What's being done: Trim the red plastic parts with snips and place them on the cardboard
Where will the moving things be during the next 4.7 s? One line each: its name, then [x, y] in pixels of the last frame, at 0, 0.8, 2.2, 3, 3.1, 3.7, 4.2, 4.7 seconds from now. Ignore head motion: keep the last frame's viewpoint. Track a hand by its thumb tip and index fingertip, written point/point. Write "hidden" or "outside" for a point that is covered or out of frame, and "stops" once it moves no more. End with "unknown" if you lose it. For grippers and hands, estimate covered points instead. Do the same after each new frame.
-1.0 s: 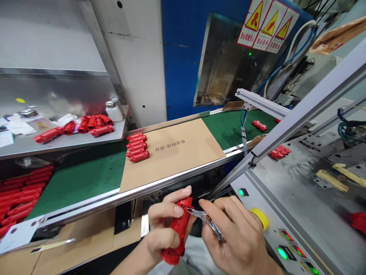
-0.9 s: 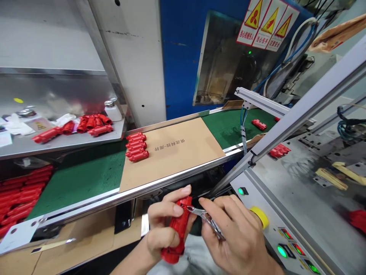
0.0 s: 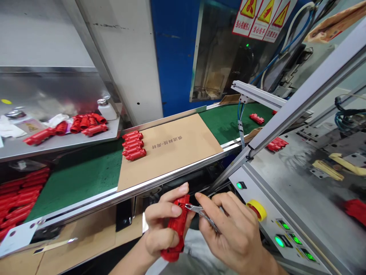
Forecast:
red plastic tube part: [177, 227] [176, 226] [181, 236] [190, 212] [195, 213] [198, 216] [202, 216] [208, 222]
metal snips: [202, 214] [204, 212] [215, 215] [230, 216] [226, 217] [216, 214] [227, 217] [228, 221]
left hand: [186, 214]/[176, 237] [189, 213]/[171, 237] [191, 219]/[178, 247] [194, 213]/[199, 207] [200, 216]/[203, 207] [199, 216]/[208, 189] [203, 219]/[213, 194] [209, 224]/[219, 200]
right hand: [207, 209]/[198, 194] [207, 205]/[198, 197] [218, 207]/[209, 197] [219, 215]/[215, 220] [214, 218]/[209, 218] [205, 213]/[198, 214] [224, 217]/[216, 198] [229, 214]/[223, 200]

